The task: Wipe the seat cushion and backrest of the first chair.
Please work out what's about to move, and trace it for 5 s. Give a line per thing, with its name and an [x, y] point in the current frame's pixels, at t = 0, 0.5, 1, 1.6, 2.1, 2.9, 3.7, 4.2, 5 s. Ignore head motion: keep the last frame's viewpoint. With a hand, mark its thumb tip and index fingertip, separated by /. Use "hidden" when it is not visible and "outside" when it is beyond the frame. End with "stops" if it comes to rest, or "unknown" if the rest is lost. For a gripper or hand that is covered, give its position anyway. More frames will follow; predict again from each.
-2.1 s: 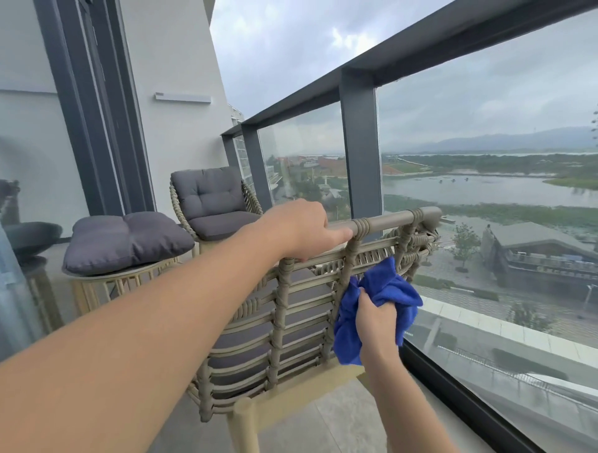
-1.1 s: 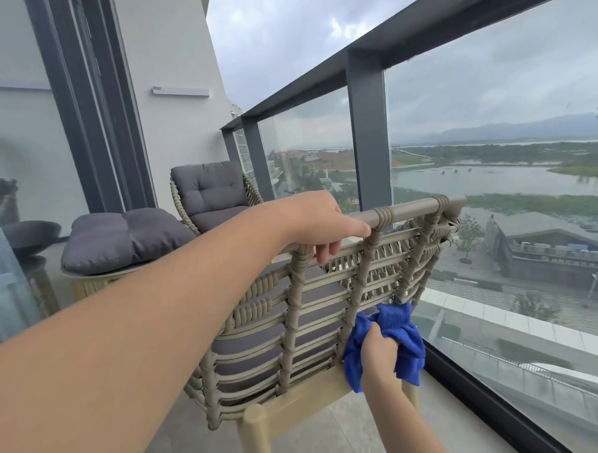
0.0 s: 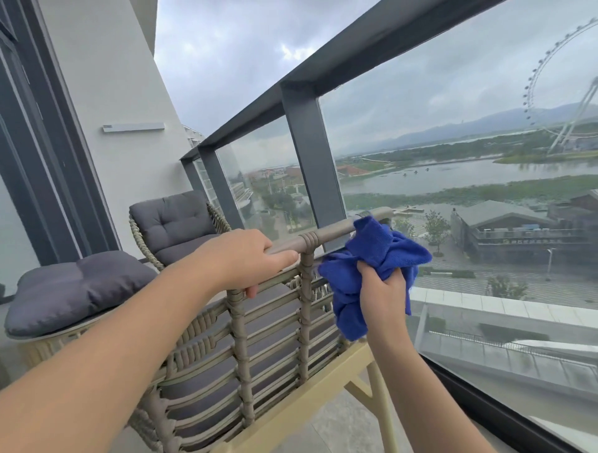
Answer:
blue cleaning cloth: [372, 266] [370, 329] [386, 293] [390, 243] [364, 285] [338, 324] [306, 345] [292, 360] [281, 365]
woven wicker chair: [266, 350] [271, 339] [271, 336] [275, 334] [272, 342] [274, 342] [267, 351] [247, 382] [236, 369]
left hand: [296, 252]/[267, 271] [297, 252]/[268, 271] [297, 253]/[268, 272] [298, 251]/[268, 271] [299, 248]/[259, 259] [260, 270]/[254, 256] [224, 397]/[216, 355] [137, 394]/[92, 381] [144, 404]/[149, 401]
right hand: [363, 261]/[362, 252] [368, 332]/[362, 330] [373, 284]/[372, 283] [377, 235]/[372, 231] [354, 269]/[359, 258] [313, 313]/[328, 303] [271, 346]/[280, 350] [264, 356]/[273, 341] [229, 370]/[257, 350]

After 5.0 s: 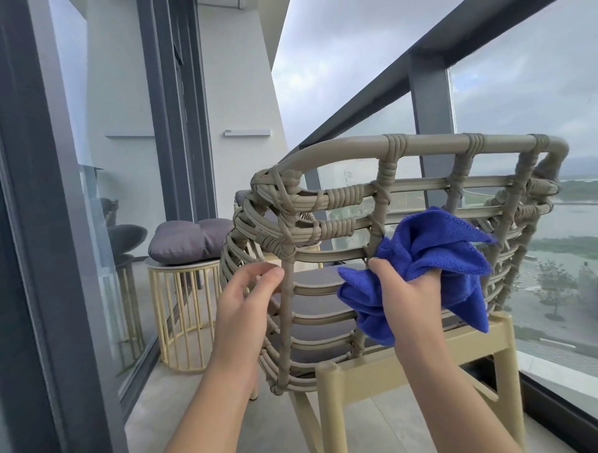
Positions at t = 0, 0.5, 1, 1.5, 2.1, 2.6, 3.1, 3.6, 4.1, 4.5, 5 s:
blue cleaning cloth: [425, 266] [422, 267] [421, 272] [434, 278] [458, 164] [417, 258] [409, 312] [408, 322] [427, 275] [485, 154] [426, 269]
woven wicker chair: [364, 271] [362, 268] [370, 265] [370, 274] [365, 274] [373, 275] [373, 276] [374, 279] [374, 277] [364, 276] [369, 278]
left hand: [280, 269]/[284, 268] [294, 264]/[284, 274] [293, 264]/[284, 274] [295, 264]/[285, 264] [294, 257]/[294, 277] [297, 256]/[298, 278] [296, 257]/[298, 279] [295, 258]/[299, 281] [298, 263]/[305, 283] [296, 262]/[305, 275] [296, 268]/[305, 275]
right hand: [366, 255]/[391, 254] [363, 265]/[392, 256] [361, 267]/[387, 257] [383, 277]/[402, 271] [407, 194]/[444, 144] [380, 285]/[392, 253] [367, 329]/[371, 319] [368, 338]/[378, 326] [395, 286]/[414, 255] [427, 174]/[443, 141] [389, 279]/[396, 258]

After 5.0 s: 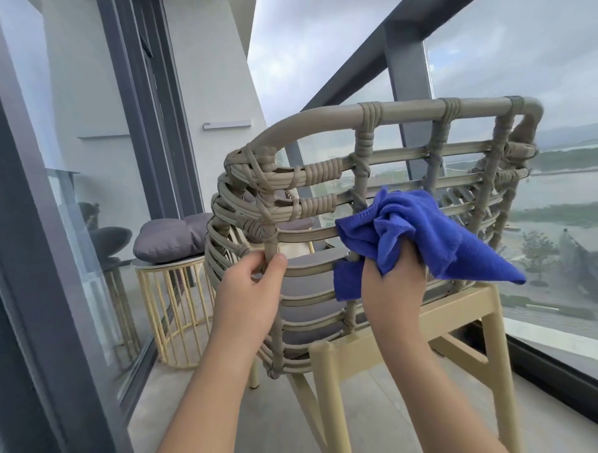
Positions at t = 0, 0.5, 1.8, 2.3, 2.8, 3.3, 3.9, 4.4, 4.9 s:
blue cleaning cloth: [411, 238] [400, 293] [344, 246] [341, 269] [337, 313] [350, 294] [342, 186] [336, 288] [337, 326]
woven wicker chair: [355, 252] [359, 249] [364, 246] [369, 250] [368, 248] [373, 242] [373, 250] [366, 243] [367, 251]
left hand: [280, 248]/[290, 254] [282, 249]/[290, 254] [280, 270]/[288, 265] [286, 279]/[292, 265] [280, 278]/[287, 261] [281, 244]/[289, 265] [264, 238]/[275, 270] [269, 251]/[280, 271] [259, 265]/[257, 253]
right hand: [376, 252]/[381, 230] [369, 305]/[370, 291] [315, 273]/[319, 267] [306, 292]/[319, 263] [298, 327]/[306, 321] [315, 301]/[331, 274] [311, 226]/[310, 202] [296, 298]/[311, 278] [303, 331]/[307, 323]

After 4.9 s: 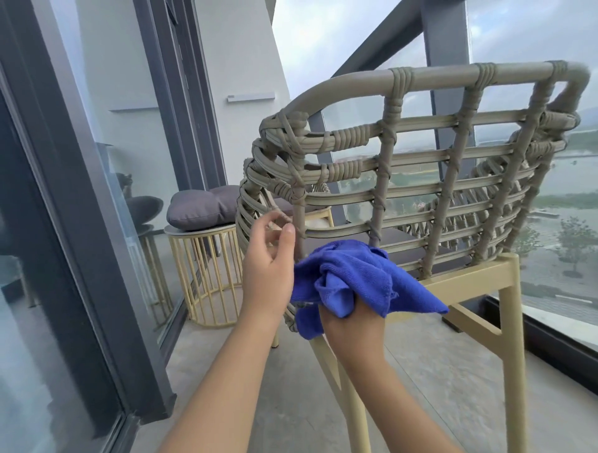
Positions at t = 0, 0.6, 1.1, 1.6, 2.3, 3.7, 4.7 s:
blue cleaning cloth: [355, 282] [340, 269] [338, 271] [363, 269] [429, 255] [492, 254] [489, 247]
woven wicker chair: [388, 215] [388, 212] [388, 217] [392, 214] [398, 226] [391, 255] [373, 263]
left hand: [287, 224]/[285, 214] [282, 193]/[257, 185] [273, 184]/[266, 191] [290, 176]/[275, 194] [350, 177]/[327, 190] [323, 225]/[314, 231] [325, 226]/[306, 241]
right hand: [324, 286]/[329, 277] [315, 289]/[326, 290] [292, 284]/[306, 281] [306, 280]/[331, 288] [374, 269]/[404, 263] [439, 262]/[454, 256] [430, 258]/[449, 254]

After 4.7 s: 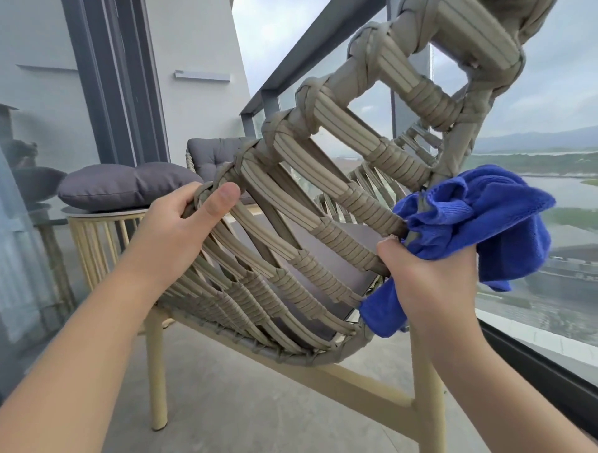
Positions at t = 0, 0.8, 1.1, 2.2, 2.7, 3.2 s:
blue cleaning cloth: [467, 226] [485, 223] [498, 221] [539, 216] [563, 216] outside
woven wicker chair: [308, 248] [321, 251] [329, 252] [358, 273] [370, 282] [392, 282]
left hand: [231, 182]/[216, 215] [278, 182]/[245, 220] [304, 182]/[252, 227] [357, 201]/[291, 234] [399, 200]/[313, 234] [414, 204]/[345, 233]
right hand: [387, 243]/[412, 238] [414, 242]/[440, 243] [426, 240]/[443, 241] [469, 245]/[472, 231] [489, 246]/[491, 232] [537, 226]/[537, 229]

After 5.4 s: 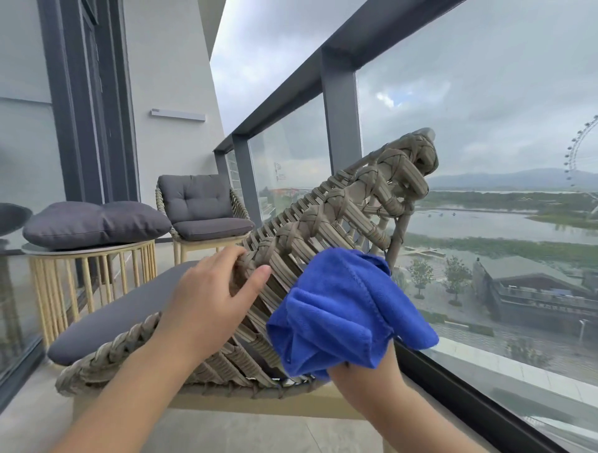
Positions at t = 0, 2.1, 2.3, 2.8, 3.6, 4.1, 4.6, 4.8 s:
blue cleaning cloth: [344, 313] outside outside [323, 221] [343, 211] [390, 218] [366, 265] [358, 273]
woven wicker chair: [271, 313] [265, 317] [261, 316] stops
left hand: [267, 265]/[253, 263] [275, 287]/[260, 243] [271, 279]/[260, 243] [252, 256]/[266, 267] [250, 260]/[261, 244] [260, 267]/[262, 244] [261, 262]/[265, 250] [254, 252]/[271, 254]
right hand: [316, 354]/[330, 336] outside/[274, 429] [286, 444]/[267, 403] [372, 217]/[350, 164] [345, 215]/[367, 179] [388, 249]/[400, 220] [351, 289]/[370, 258] [349, 278]/[357, 247]

